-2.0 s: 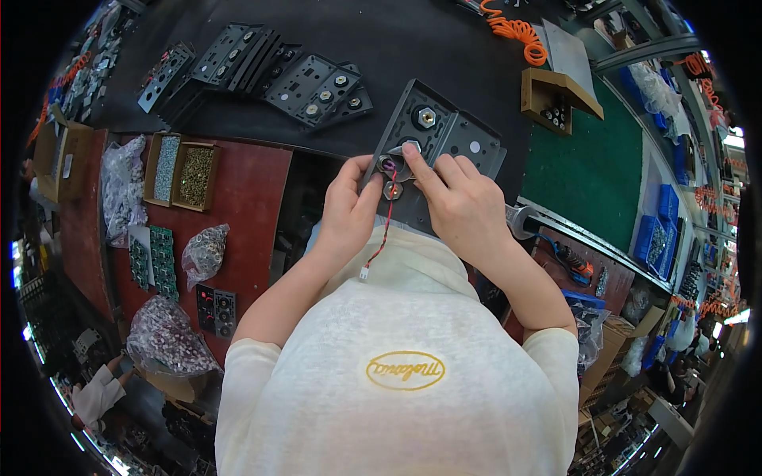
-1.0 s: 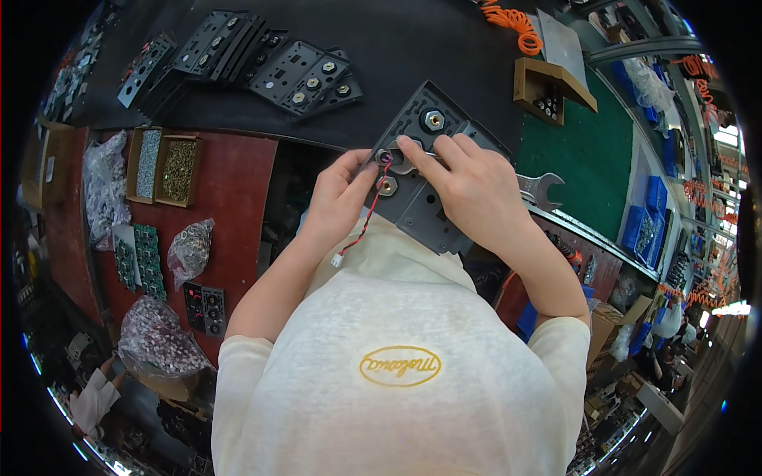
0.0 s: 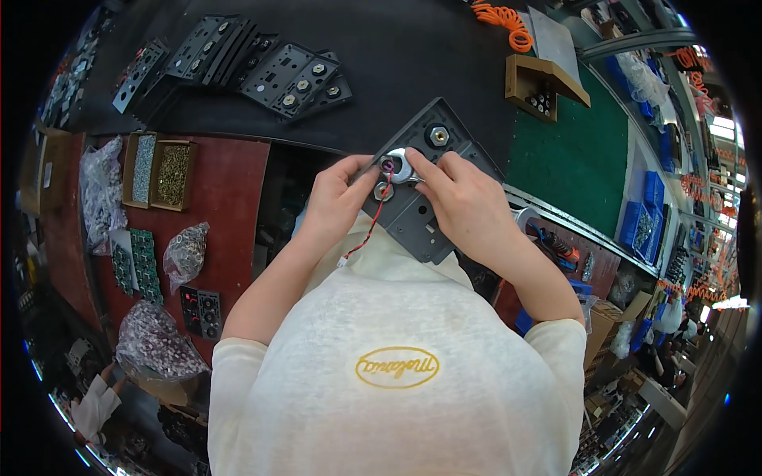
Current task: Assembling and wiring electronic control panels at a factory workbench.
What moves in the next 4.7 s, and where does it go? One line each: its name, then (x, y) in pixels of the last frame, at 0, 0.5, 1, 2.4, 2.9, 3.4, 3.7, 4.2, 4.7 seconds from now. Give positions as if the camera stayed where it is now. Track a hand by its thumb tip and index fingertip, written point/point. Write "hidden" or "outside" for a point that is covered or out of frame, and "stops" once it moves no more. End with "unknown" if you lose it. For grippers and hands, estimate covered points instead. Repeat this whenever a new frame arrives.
grey control panel with red wire lead: (429, 184) (423, 190) (423, 179) (421, 186) (408, 174) (401, 178) (396, 176) (400, 169) (402, 172)
silver open-ended wrench: (464, 194) (479, 178) (459, 196) (470, 178) (472, 167) (475, 123) (471, 117) stops
left hand: (376, 169)/(384, 166) (376, 173)/(385, 170) (377, 169)/(382, 167) (374, 166)/(381, 167) (359, 163)/(367, 164) (343, 167)/(354, 169) (352, 167)/(362, 164) (357, 170)/(363, 163) (359, 170)/(364, 163)
right hand: (438, 200)/(418, 159) (450, 187)/(421, 153) (427, 190)/(415, 159) (445, 184)/(418, 148) (448, 160)/(441, 128) (459, 116)/(459, 102) (399, 154)/(396, 136) (377, 172)/(375, 154) (378, 169)/(374, 152)

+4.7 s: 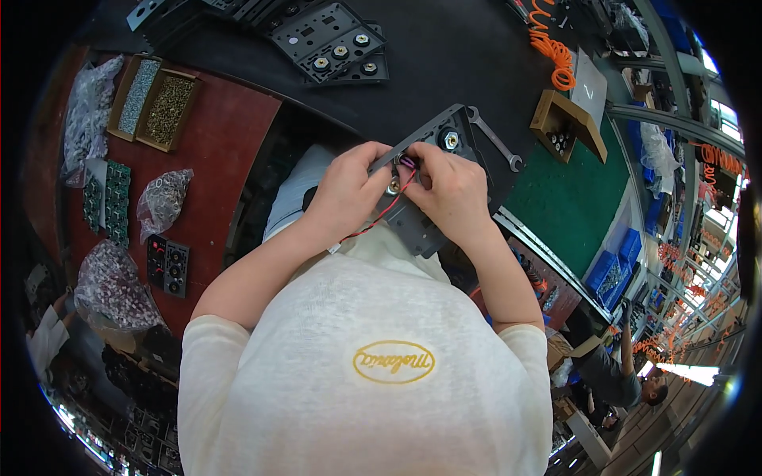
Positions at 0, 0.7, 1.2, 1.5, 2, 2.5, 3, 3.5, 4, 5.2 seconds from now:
grey control panel with red wire lead: (431, 183) (433, 183) (451, 137) (496, 139) (480, 125) (452, 114) (434, 115) (428, 99) (409, 94) (391, 80)
left hand: (388, 167)/(392, 159) (392, 167)/(396, 159) (414, 170)/(421, 142) (436, 181)/(452, 150) (446, 193)/(455, 195) (429, 208)/(431, 212) (394, 191)/(402, 193) (392, 170)/(406, 144) (373, 176)/(394, 143) (359, 161)/(372, 140)
right hand: (407, 172)/(411, 155) (409, 172)/(413, 154) (428, 162)/(444, 146) (448, 160)/(477, 152) (448, 182)/(477, 170) (424, 186)/(442, 173) (488, 178)/(463, 155) (466, 171)/(456, 151) (462, 163)/(450, 139) (445, 135)/(427, 121)

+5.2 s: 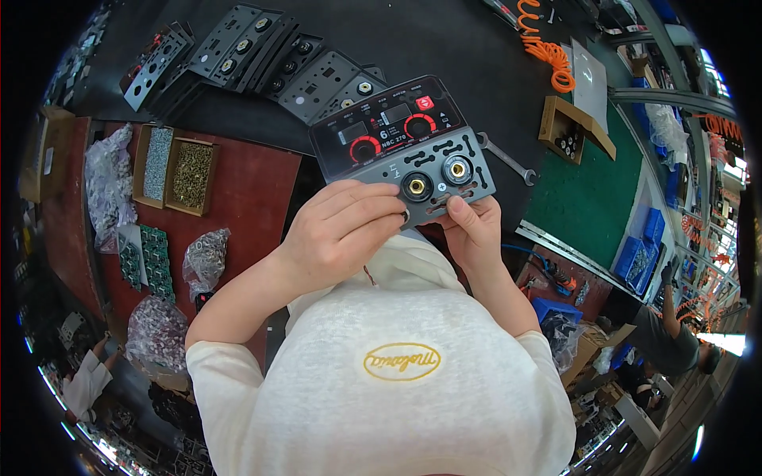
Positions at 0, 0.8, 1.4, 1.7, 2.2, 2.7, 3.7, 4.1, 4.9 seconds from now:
grey control panel with red wire lead: (402, 155) (393, 148) (428, 213) (436, 218) (437, 221) (436, 219) (445, 218) stops
left hand: (387, 235)/(395, 219) (376, 182)/(372, 156) (408, 202)/(409, 184) (416, 209)/(415, 188) (416, 212)/(416, 191) (417, 208)/(415, 188) (432, 217)/(421, 188) (436, 219)/(426, 187) (436, 222)/(428, 191)
right hand: (457, 199)/(440, 183) (427, 142)/(410, 151) (426, 196)/(419, 182) (431, 201)/(428, 186) (428, 204)/(429, 189) (427, 203)/(431, 194) (432, 204)/(443, 199) (441, 206)/(442, 193) (443, 206)/(448, 195)

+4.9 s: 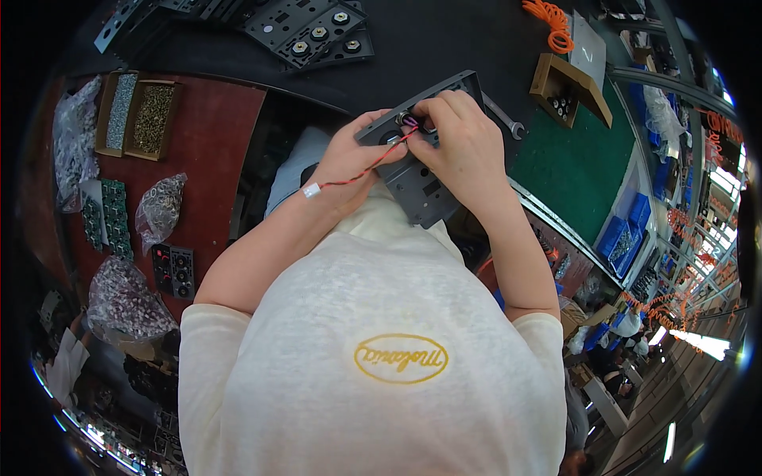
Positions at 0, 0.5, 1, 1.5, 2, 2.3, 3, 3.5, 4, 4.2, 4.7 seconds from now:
grey control panel with red wire lead: (425, 149) (425, 145) (430, 146) (432, 144) (412, 131) (402, 125) (406, 118) (411, 119) (418, 120) (412, 126) (407, 139)
silver open-ended wrench: (497, 109) (497, 109) (497, 109) (497, 109) (493, 108) (489, 113) (473, 122) (468, 121) (439, 144) (462, 144) (462, 133)
left hand: (408, 148)/(400, 116) (414, 144)/(403, 116) (406, 137)/(402, 113) (409, 137)/(406, 113) (368, 116)/(375, 103) (363, 109)/(369, 97) (385, 104)/(382, 89) (392, 107)/(385, 91) (396, 113)/(387, 91) (389, 113)/(382, 93) (387, 122)/(384, 103)
right hand: (417, 131)/(424, 118) (408, 127)/(419, 119) (414, 127)/(420, 115) (412, 122)/(417, 109) (483, 105)/(494, 89) (481, 108)/(486, 97) (449, 122)/(427, 75) (449, 124)/(421, 76) (411, 136)/(416, 92) (439, 139)/(428, 96) (439, 129)/(419, 90)

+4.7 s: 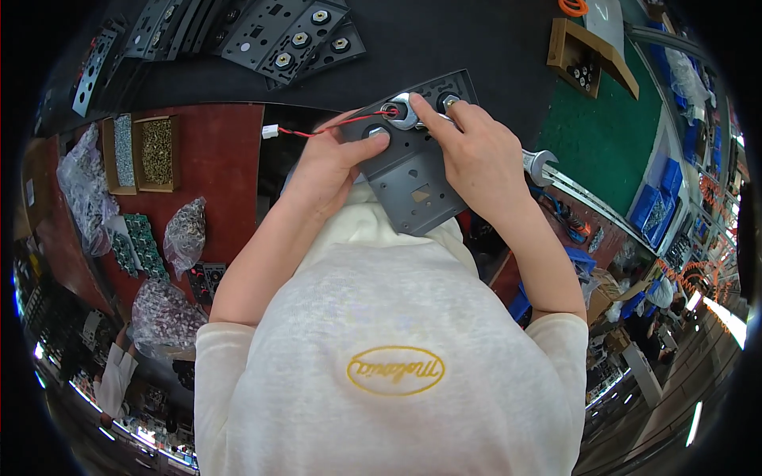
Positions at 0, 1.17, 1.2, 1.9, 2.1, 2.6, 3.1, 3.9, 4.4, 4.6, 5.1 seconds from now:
grey control panel with red wire lead: (412, 152) (412, 154) (411, 154) (401, 156) (398, 151) (372, 79) (356, 109) (275, 154) (217, 303) (213, 344) (238, 365)
silver open-ended wrench: (472, 138) (470, 156) (469, 158) (447, 165) (437, 166) (510, 97) (516, 93) stops
left hand: (387, 139)/(383, 113) (383, 130)/(385, 116) (384, 130)/(386, 117) (378, 120)/(380, 108) (378, 115)/(378, 104) (348, 116)/(351, 76) (373, 189)/(385, 194) (227, 193)/(258, 162) (219, 328)/(223, 306) (225, 370)/(220, 352) (249, 382)/(242, 368)
right hand: (446, 135)/(416, 98) (443, 145)/(428, 105) (441, 145)/(427, 105) (421, 146)/(416, 104) (412, 140)/(412, 100) (498, 94)/(510, 77) (471, 68)/(440, 64) (366, 145)/(356, 114) (264, 220)/(263, 211) (257, 258)/(255, 252) (228, 255)/(231, 243)

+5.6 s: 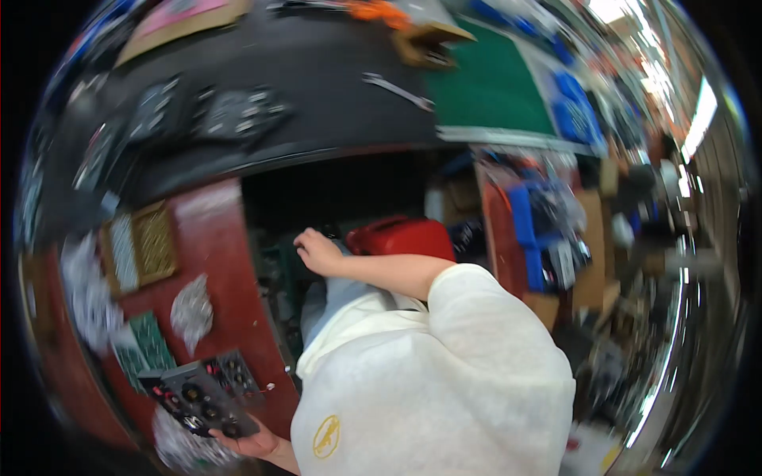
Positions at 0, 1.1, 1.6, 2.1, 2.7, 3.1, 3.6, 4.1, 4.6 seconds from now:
grey control panel with red wire lead: (200, 402) (353, 124) (361, 111) (368, 87) (358, 82) (360, 79) (356, 70) (325, 92) (375, 97)
orange-handled pliers: hidden (494, 207) (487, 197) (416, 156) (405, 143) (406, 138) (403, 133) (476, 181) (498, 189)
left hand: (213, 433)/(205, 409) (333, 131)/(341, 132) (348, 109)/(354, 117) (358, 87)/(362, 91) (353, 83)/(354, 85) (353, 79)/(355, 83) (345, 74)/(351, 76) (304, 93)/(315, 92) (358, 88)/(364, 91)
right hand: (301, 251)/(298, 245) (488, 215)/(504, 196) (484, 203)/(488, 189) (437, 160)/(421, 122) (428, 156)/(408, 111) (427, 152)/(406, 109) (419, 152)/(404, 105) (467, 186)/(482, 180) (488, 184)/(502, 193)

